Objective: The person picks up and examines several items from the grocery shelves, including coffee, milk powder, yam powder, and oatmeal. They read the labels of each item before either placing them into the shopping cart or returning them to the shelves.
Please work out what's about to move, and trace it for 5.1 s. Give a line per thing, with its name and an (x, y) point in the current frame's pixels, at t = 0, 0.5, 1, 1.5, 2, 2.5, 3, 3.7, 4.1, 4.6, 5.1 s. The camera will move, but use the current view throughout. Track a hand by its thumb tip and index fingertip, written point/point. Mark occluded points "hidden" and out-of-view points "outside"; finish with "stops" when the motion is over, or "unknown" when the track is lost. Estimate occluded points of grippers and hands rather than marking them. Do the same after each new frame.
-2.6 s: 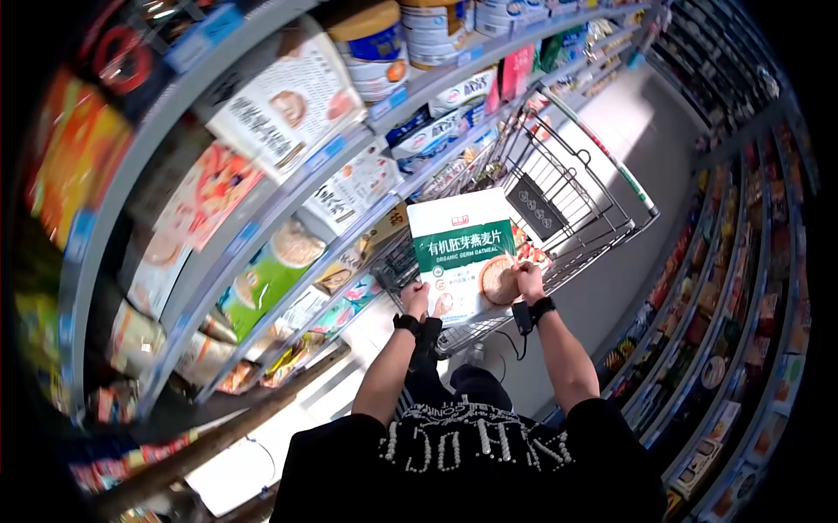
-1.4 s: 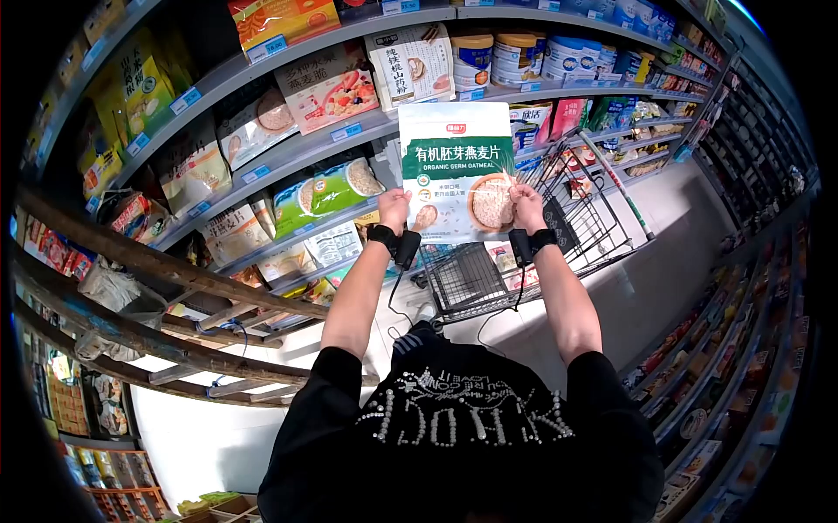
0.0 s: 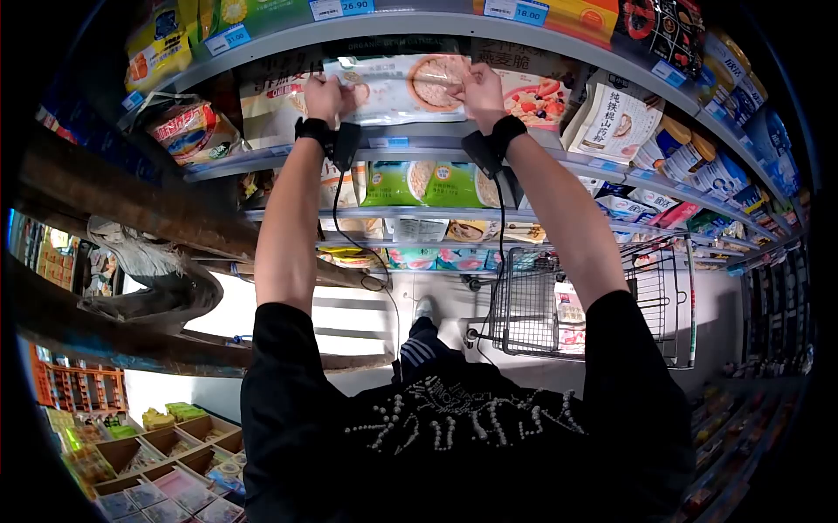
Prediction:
pink fruit oatmeal bag: (571, 320) (571, 320) (571, 320) (571, 320) (571, 320) (571, 320) (563, 289) (561, 299) (583, 289) (575, 237) (573, 212)
wire shopping cart: (589, 298) (589, 298) (589, 298) (589, 298) (589, 298) (589, 298) (570, 322) (601, 303) stops
left hand: (333, 72)/(334, 76) (363, 134)/(355, 128) (525, 308)/(526, 301) (530, 330)/(529, 328) (531, 299)/(529, 300) (537, 278)/(537, 281) (517, 293)/(514, 295) (533, 291)/(527, 291) (546, 285)/(540, 285) (520, 238)/(520, 241) (511, 215)/(508, 216)
right hand: (465, 70)/(464, 72) (517, 173)/(512, 166) (586, 329)/(585, 322) (573, 347)/(571, 342) (557, 335)/(556, 333) (557, 331)/(554, 328) (567, 303)/(565, 305) (573, 323)/(574, 327) (606, 317)/(609, 320) (619, 268)/(619, 276) (624, 244)/(623, 244)

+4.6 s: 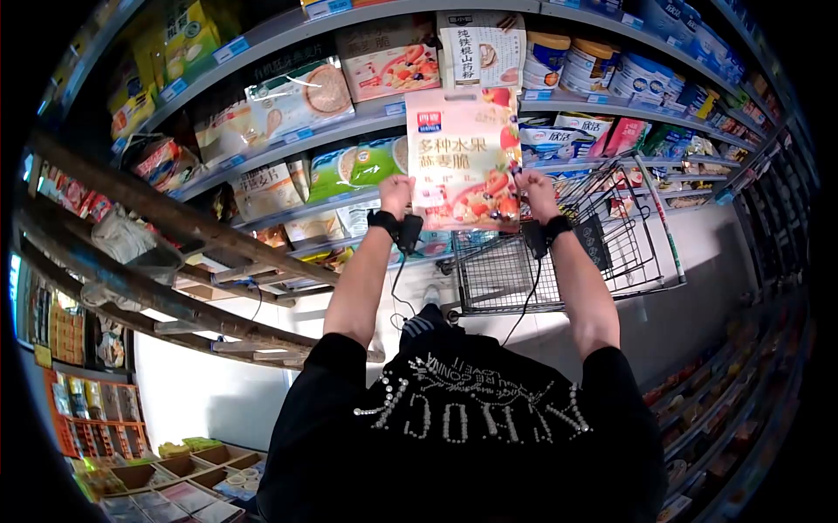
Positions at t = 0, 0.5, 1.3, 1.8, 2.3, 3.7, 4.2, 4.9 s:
pink fruit oatmeal bag: (463, 160) (438, 131) (410, 124) (387, 62) (392, 63) (395, 74) stops
wire shopping cart: (560, 246) (560, 246) (560, 246) (560, 246) (560, 246) (564, 260) (577, 245) (573, 257)
left hand: (413, 176)/(413, 178) (380, 150)/(378, 152) (355, 140)/(352, 146) (333, 69)/(337, 77) (343, 76)/(346, 80) (468, 272)/(462, 275) (464, 293)/(463, 289) (524, 332)/(523, 327)
right hand: (519, 173)/(521, 180) (499, 141)/(498, 141) (470, 118)/(471, 122) (440, 48)/(440, 52) (438, 56)/(440, 59) (615, 331)/(617, 327) (685, 249)/(695, 246) (676, 251)/(677, 247)

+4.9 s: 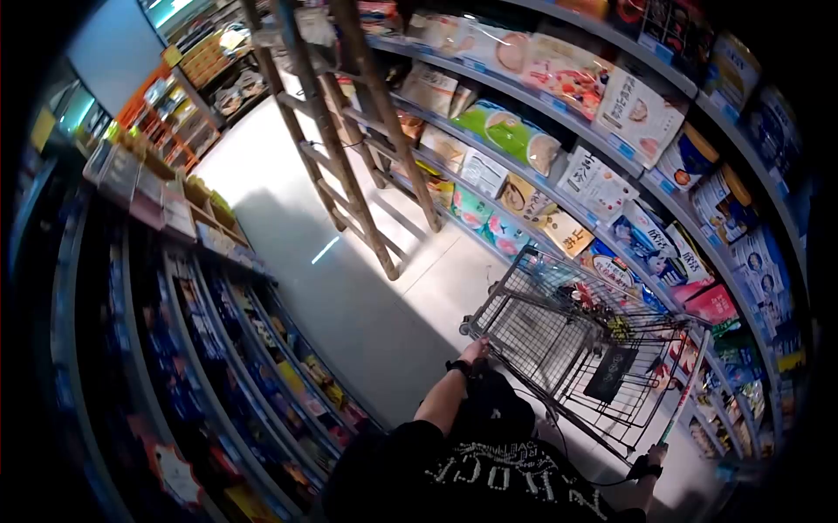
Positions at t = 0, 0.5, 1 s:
wire shopping cart: (583, 346) (569, 357) (569, 379)
left hand: (485, 337)/(490, 336) (506, 394)/(510, 393) (532, 419)/(532, 413)
right hand: (654, 440)/(659, 438) (634, 453)/(646, 442) (671, 409)/(667, 397)

